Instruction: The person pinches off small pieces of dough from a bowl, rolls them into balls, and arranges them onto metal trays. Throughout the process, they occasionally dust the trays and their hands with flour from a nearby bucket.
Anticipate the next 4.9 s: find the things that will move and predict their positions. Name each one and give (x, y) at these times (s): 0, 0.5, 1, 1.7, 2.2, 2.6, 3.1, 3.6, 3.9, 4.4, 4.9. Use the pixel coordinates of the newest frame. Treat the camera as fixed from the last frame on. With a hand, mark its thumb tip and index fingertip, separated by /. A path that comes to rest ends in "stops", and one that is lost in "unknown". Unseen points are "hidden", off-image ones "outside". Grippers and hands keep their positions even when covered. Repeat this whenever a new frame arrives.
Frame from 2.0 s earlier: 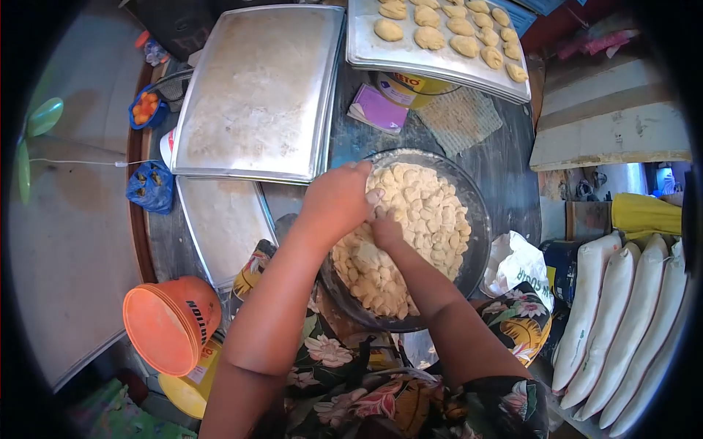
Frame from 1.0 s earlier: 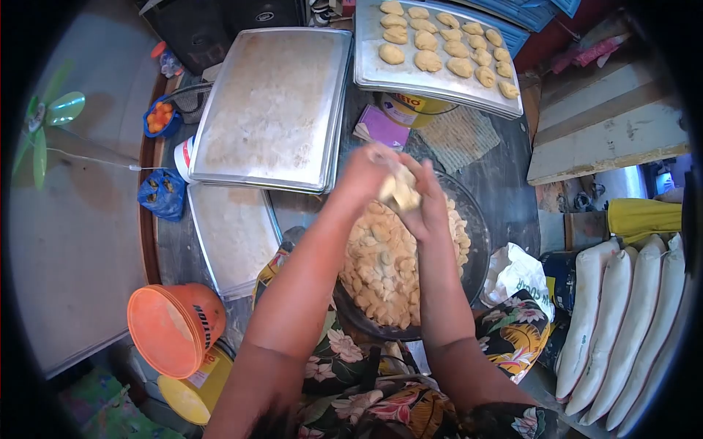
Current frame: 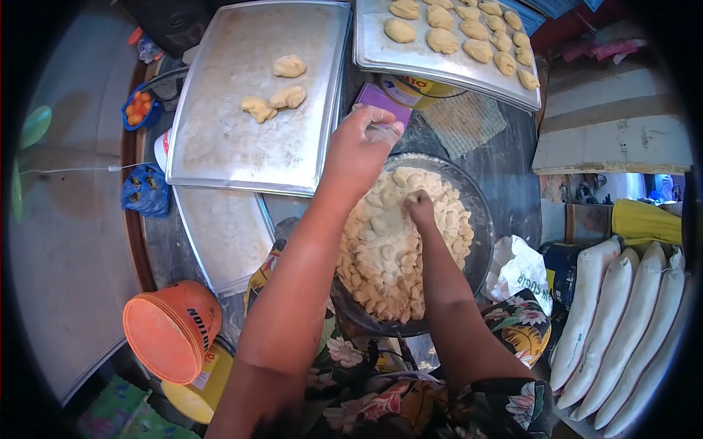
dough piece: hidden hidden (381, 137) (272, 75) (265, 67) stops
dough piece: hidden hidden (433, 163) (256, 90) stops
dough piece: hidden hidden hidden hidden hidden hidden hidden (268, 123) (270, 122) (283, 132) (280, 136)
long dough piece: hidden hidden hidden hidden hidden (414, 201) (410, 162) (304, 122) stops
left hand: (399, 128)/(392, 122) (417, 155)/(404, 142) (403, 129)/(391, 131) (264, 87)/(265, 90) (299, 88)/(296, 89) (394, 129)/(386, 125) (417, 146)/(411, 132) (258, 103)/(268, 97) (262, 101)/(264, 98) (279, 101)/(274, 99) (299, 102)/(281, 95)
right hand: (403, 205)/(408, 193) (413, 185)/(401, 187) (460, 159)/(447, 143) (385, 238)/(384, 226) (345, 228)/(349, 211) (411, 206)/(415, 189) (434, 172)/(426, 165) (385, 273)/(382, 263) (389, 242)/(395, 235) (377, 208)/(381, 191) (399, 229)/(397, 219)

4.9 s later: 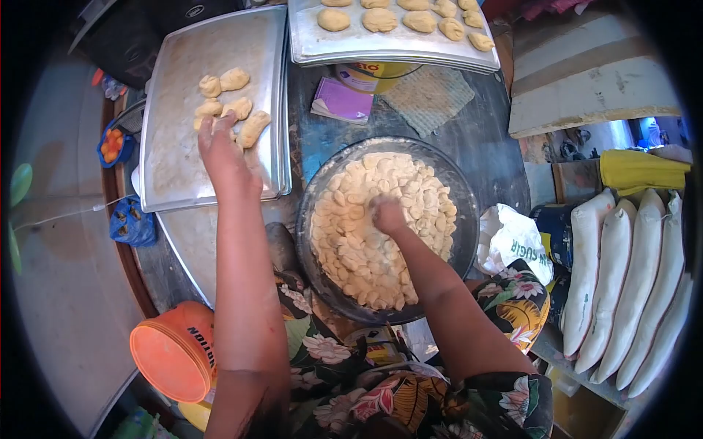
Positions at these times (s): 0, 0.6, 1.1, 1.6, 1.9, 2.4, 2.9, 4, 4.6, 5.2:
dough piece: (210, 86) (210, 86) (210, 86) (210, 86) (186, 45) (180, 43) stops
dough piece: (234, 79) (234, 79) (234, 79) (225, 82) (219, 69) (211, 51) (205, 37) (197, 34) stops
dough piece: (237, 109) (237, 109) (237, 109) (237, 109) (237, 109) (237, 109) (237, 109) (237, 109) (246, 26) (235, 24)
dough piece: (223, 137) (220, 139) (220, 139) (220, 139) (220, 139) (220, 139) hidden hidden hidden (203, 122)
left hand: (232, 113)/(220, 109) (347, 156)/(335, 138) (342, 149)/(331, 130) (182, 128)/(177, 120) (171, 122)/(167, 116) (169, 117)/(162, 110) (171, 107)/(165, 100) (167, 111)/(160, 103) (183, 105)/(176, 96) (164, 115)/(156, 108)
right hand: (376, 216)/(372, 207) (404, 234)/(413, 223) (376, 215)/(377, 204) (222, 83)/(208, 71) (188, 52)/(186, 38) (199, 50)/(193, 39) (196, 31)/(203, 21) (221, 43)/(228, 27) (252, 34)/(244, 31) (203, 118)/(197, 114)

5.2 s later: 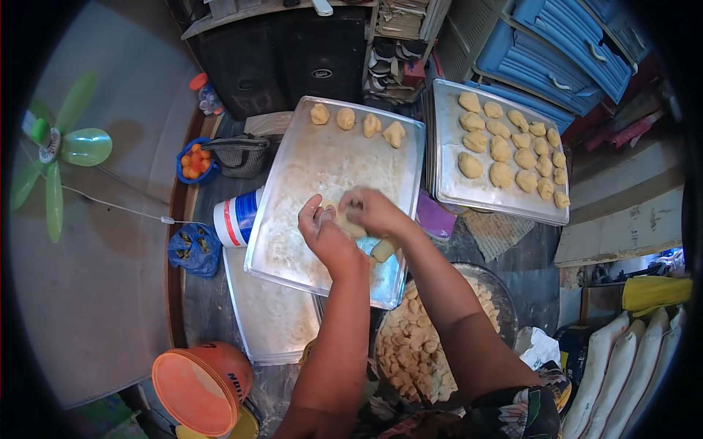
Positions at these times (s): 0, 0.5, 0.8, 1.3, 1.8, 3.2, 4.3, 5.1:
dough piece: (351, 226) (318, 135) (315, 138) stops
dough piece: hidden (311, 155) (308, 160) (342, 141) stops
long dough piece: (384, 249) hidden hidden hidden hidden (373, 227) (391, 161) (391, 161)
left hand: (327, 210)/(316, 196) (321, 212)/(308, 198) (329, 214)/(319, 199) (340, 213)/(328, 199) (339, 221)/(327, 207) (333, 218)/(321, 202) (319, 224)/(314, 206) (345, 292)/(331, 286)
right hand: (349, 220)/(342, 212) (318, 151)/(318, 137) (315, 156)/(316, 137) (337, 145)/(340, 134) (322, 153)/(328, 134) (378, 237)/(369, 217) (403, 222)/(418, 196) (476, 410)/(470, 403)

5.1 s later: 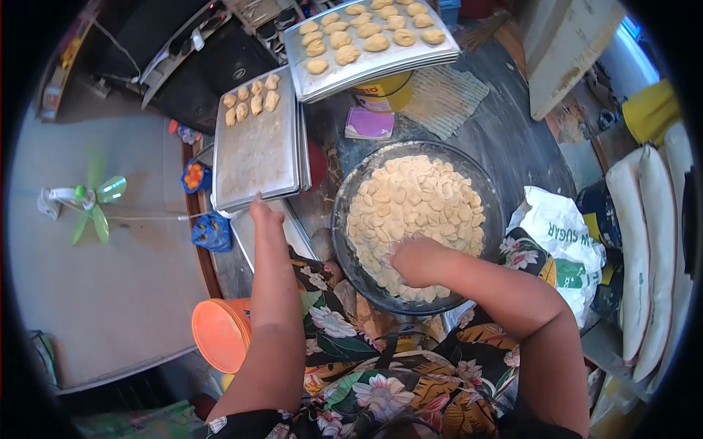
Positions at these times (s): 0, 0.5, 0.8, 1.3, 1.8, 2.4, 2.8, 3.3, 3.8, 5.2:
clump of dough pieces: hidden hidden hidden hidden hidden hidden hidden (420, 230) (400, 190) (399, 223)
left hand: (258, 190)/(260, 195) (272, 186)/(278, 184) (282, 183)/(286, 179) (358, 213)/(355, 194) (400, 256)/(400, 253) (391, 244)/(389, 227) (382, 214)/(379, 195) (408, 221)/(400, 195) (382, 185)/(393, 169) (408, 210)/(412, 201)
right hand: (407, 273)/(402, 267) (416, 258)/(409, 249) (411, 255)/(404, 242) (453, 238)/(454, 225) (432, 254)/(442, 238) (422, 251)/(447, 243) (420, 239)/(442, 231) (425, 247)/(424, 221) (422, 199)/(424, 179) (445, 155)/(441, 150)

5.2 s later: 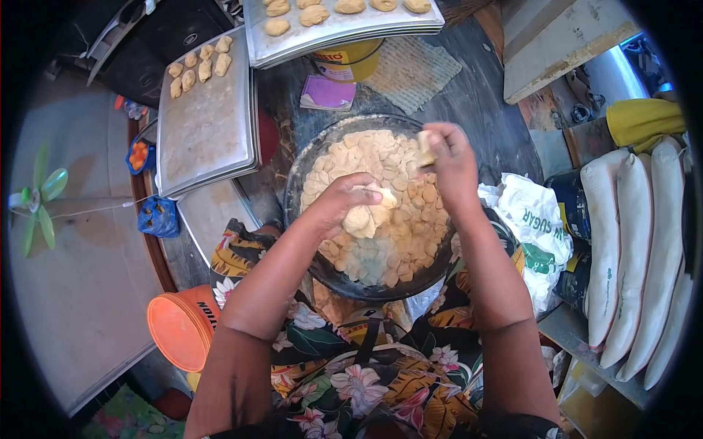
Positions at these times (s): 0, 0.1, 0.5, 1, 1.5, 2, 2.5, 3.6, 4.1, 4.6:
clump of dough pieces: (367, 212) (366, 209) (364, 204) (356, 203) (354, 198) (360, 185) (356, 189) (350, 202) (365, 172) (359, 176)
left hand: (378, 198)/(382, 186) (376, 198)/(381, 179) (369, 200)/(378, 168) (362, 188)/(370, 159) (353, 182)/(366, 160) (362, 173)/(365, 166) (365, 173)/(367, 173) (352, 175)/(361, 157) (357, 175)/(357, 165) (362, 182)/(362, 171)
right hand: (429, 138)/(423, 130) (433, 134)/(424, 133) (398, 163)/(391, 153) (386, 173)/(380, 158) (369, 198)/(363, 179) (383, 162)/(375, 163) (378, 168)/(375, 160) (388, 161)/(386, 147) (375, 177)/(372, 152) (364, 186)/(359, 168)

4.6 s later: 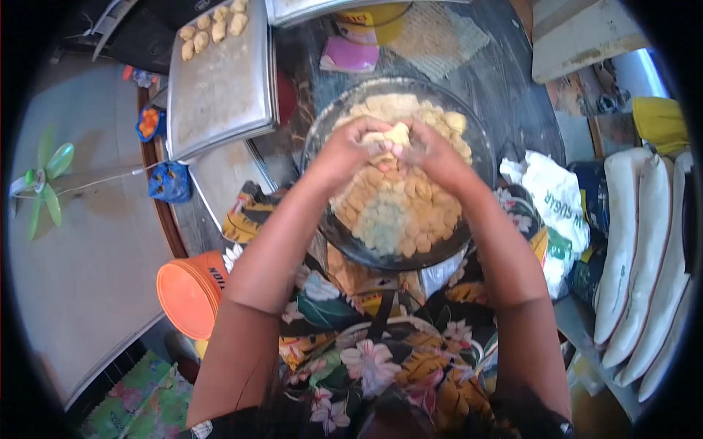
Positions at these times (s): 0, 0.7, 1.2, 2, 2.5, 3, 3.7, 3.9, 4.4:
clump of dough pieces: (389, 137) (365, 157) (346, 165) hidden hidden hidden hidden hidden (348, 159)
left hand: (392, 143)/(391, 132) (374, 165)/(373, 156) (344, 178)/(349, 162) (347, 175)/(347, 158) (333, 176)/(335, 158) (336, 178)/(336, 159) (336, 173)/(334, 155) (332, 167)/(330, 150) (342, 174)/(342, 155)
right hand: (393, 148)/(388, 129) (443, 125)/(433, 115) (452, 122)/(448, 109) (643, 147)/(635, 109) (639, 135)/(633, 109) (634, 135)/(631, 112) (473, 57)/(475, 54) (420, 134)/(438, 115) (413, 150)/(415, 145)

